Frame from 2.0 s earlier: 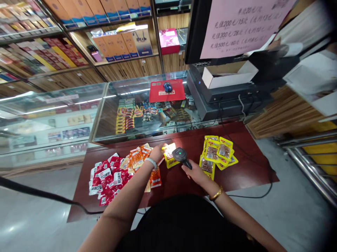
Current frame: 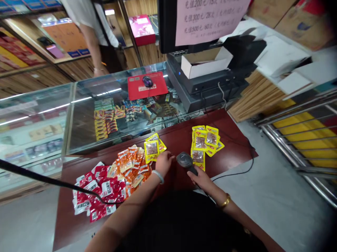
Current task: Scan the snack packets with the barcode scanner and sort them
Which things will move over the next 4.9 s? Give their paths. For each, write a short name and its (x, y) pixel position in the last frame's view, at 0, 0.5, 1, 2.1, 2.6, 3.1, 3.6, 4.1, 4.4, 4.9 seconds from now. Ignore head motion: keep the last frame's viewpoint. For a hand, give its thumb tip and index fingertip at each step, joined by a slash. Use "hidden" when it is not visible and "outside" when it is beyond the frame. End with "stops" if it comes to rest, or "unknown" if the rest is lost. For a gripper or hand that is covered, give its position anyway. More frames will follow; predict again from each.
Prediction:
black handheld barcode scanner: (185, 160) (196, 164) (195, 163) (176, 162) (201, 158) (202, 158) (178, 166) (197, 160) (205, 162) (198, 156)
yellow snack packet: (198, 158) (198, 158) (198, 156) (154, 159) (172, 157) stops
yellow snack packet: (200, 141) (200, 141) (200, 141) (200, 141) (200, 141) (189, 142) (164, 150) (156, 153) stops
yellow snack packet: hidden hidden hidden hidden hidden (199, 139) (199, 139) (199, 139) (199, 139) (188, 145)
left hand: (172, 157)/(171, 155) (195, 163)/(195, 164) (196, 158)/(197, 161) (153, 166)/(148, 158) (194, 147)/(192, 145) (190, 146)/(188, 146) (161, 154)/(162, 155) (182, 146)/(180, 144) (201, 144)/(192, 138) (186, 154)/(183, 150)
right hand: (187, 172)/(188, 171) (197, 174)/(198, 171) (195, 174)/(196, 171) (180, 173)/(181, 170) (202, 168)/(201, 165) (204, 167)/(202, 165) (182, 177)/(181, 172) (200, 170)/(198, 167) (207, 172)/(205, 170) (201, 166)/(199, 162)

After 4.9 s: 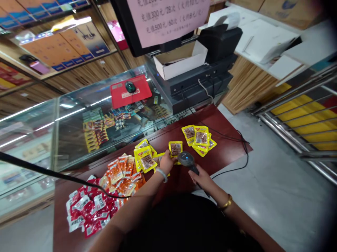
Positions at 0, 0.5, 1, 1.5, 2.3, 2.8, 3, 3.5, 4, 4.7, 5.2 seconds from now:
black handheld barcode scanner: (186, 160) (163, 169) (180, 159) (203, 157) (164, 169) (176, 165) (185, 159) (197, 156) (175, 156) (178, 159) (208, 155)
yellow snack packet: (176, 149) (140, 167) (146, 172) (146, 172) (146, 172) (146, 172) hidden hidden hidden hidden hidden
yellow snack packet: (201, 137) (201, 137) (201, 137) (201, 135) (166, 149) (142, 159) (144, 165) (144, 165) (144, 165) hidden hidden
yellow snack packet: (189, 133) (189, 133) (189, 133) (189, 133) (189, 133) (189, 133) (189, 133) (190, 132) (164, 155) (139, 161) (139, 161)
left hand: (176, 157)/(173, 154) (147, 173)/(142, 172) (167, 158)/(165, 150) (197, 139)/(194, 139) unknown
right hand: (188, 170)/(189, 165) (167, 180)/(169, 177) (182, 170)/(183, 167) (204, 166)/(203, 165) (169, 181)/(169, 174) (179, 175)/(179, 171) (187, 170)/(187, 166) (199, 165)/(198, 163) (179, 166)/(180, 165) (181, 169)/(182, 168) (208, 164)/(208, 167)

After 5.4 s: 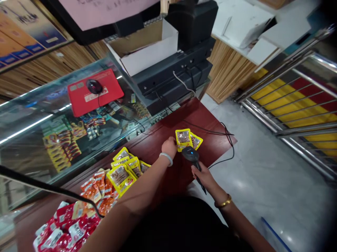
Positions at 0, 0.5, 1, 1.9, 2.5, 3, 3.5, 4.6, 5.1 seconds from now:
black handheld barcode scanner: (191, 155) (189, 154) (197, 153) (161, 165) (198, 161) (182, 162) (144, 186) (170, 173) (177, 158)
yellow snack packet: (183, 138) (183, 138) (171, 146) (144, 163) (144, 163) (144, 163) (144, 163) (147, 166) (161, 160)
yellow snack packet: (196, 141) (196, 141) (196, 141) (196, 141) (194, 142) (168, 157) (136, 177) (133, 179) (133, 179)
right hand: (192, 166)/(192, 165) (190, 166)/(193, 169) (197, 164)/(198, 166) (165, 178)/(168, 175) (198, 172)/(198, 173) (184, 174)/(185, 172) (148, 203)/(157, 195) (177, 187)/(180, 181) (184, 169)/(186, 166)

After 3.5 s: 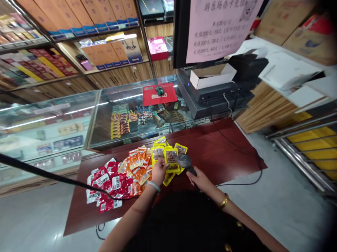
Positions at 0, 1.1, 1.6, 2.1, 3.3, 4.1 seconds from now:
black handheld barcode scanner: (184, 162) (203, 162) (211, 153) (214, 148) (217, 150) (211, 156)
yellow snack packet: (181, 150) (184, 151) (197, 151) (202, 142) (219, 132) (219, 132)
yellow snack packet: (172, 158) (170, 158) (170, 158) (170, 158) (197, 151) (213, 144)
left hand: (168, 164)/(165, 164) (183, 158)/(179, 148) (188, 152)/(187, 153) (195, 145)/(195, 145) (195, 152)/(192, 154) (191, 169)/(183, 156)
right hand: (187, 172)/(190, 174) (208, 172)/(209, 173) (217, 162)/(216, 164) (221, 157)/(220, 160) (223, 159)/(223, 162) (218, 166)/(218, 168)

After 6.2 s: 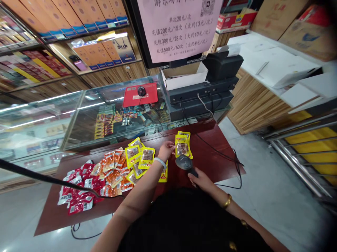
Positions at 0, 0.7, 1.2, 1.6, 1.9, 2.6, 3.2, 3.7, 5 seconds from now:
black handheld barcode scanner: (184, 163) (181, 166) (184, 161) (182, 161) (180, 161) (184, 159) (166, 165) (161, 169) (158, 170)
yellow snack packet: (163, 172) (164, 168) (173, 155) (178, 154) (178, 154) (178, 154) (178, 154) (178, 154) hidden
yellow snack packet: (147, 157) (147, 157) (147, 157) (147, 157) (152, 155) (173, 157) (189, 162) stops
yellow snack packet: hidden (141, 168) (141, 168) (141, 168) (141, 168) (141, 168) (141, 168) (150, 155) (178, 151)
yellow snack packet: hidden (142, 185) (142, 185) (142, 185) (142, 185) (142, 185) (142, 185) (142, 185) (136, 179)
right hand: (188, 174)/(187, 171) (184, 176)/(185, 173) (187, 172)/(187, 170) (185, 172)/(185, 170) (184, 172)/(184, 170) (187, 170)/(187, 168) (169, 177)/(172, 176) (163, 180)/(165, 174) (160, 182)/(162, 175)

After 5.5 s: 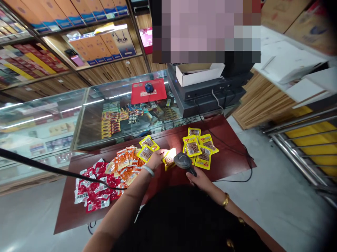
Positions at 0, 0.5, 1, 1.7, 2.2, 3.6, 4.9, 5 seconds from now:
black handheld barcode scanner: (183, 162) (186, 162) (180, 164) (180, 159) (181, 159) (184, 155) (149, 170) (150, 167)
yellow snack packet: (170, 158) (205, 127) stops
yellow snack packet: (146, 154) (146, 154) (146, 153) (170, 154) (192, 137) hidden hidden hidden
yellow snack packet: (150, 143) (150, 143) (150, 143) (150, 143) (148, 144) (184, 142) (193, 141) (193, 141)
left hand: (169, 154)/(170, 153) (180, 142)/(179, 141) (148, 155)/(139, 153) (168, 156)/(166, 152) (159, 147)/(152, 145) (183, 151)/(180, 146) (123, 164)/(123, 163) (126, 162)/(127, 161)
right hand: (186, 173)/(185, 168) (189, 173)/(189, 170) (183, 175)/(184, 173) (183, 170)/(183, 165) (184, 170)/(185, 168) (187, 165)/(187, 164) (151, 182)/(155, 175) (151, 180)/(155, 174)

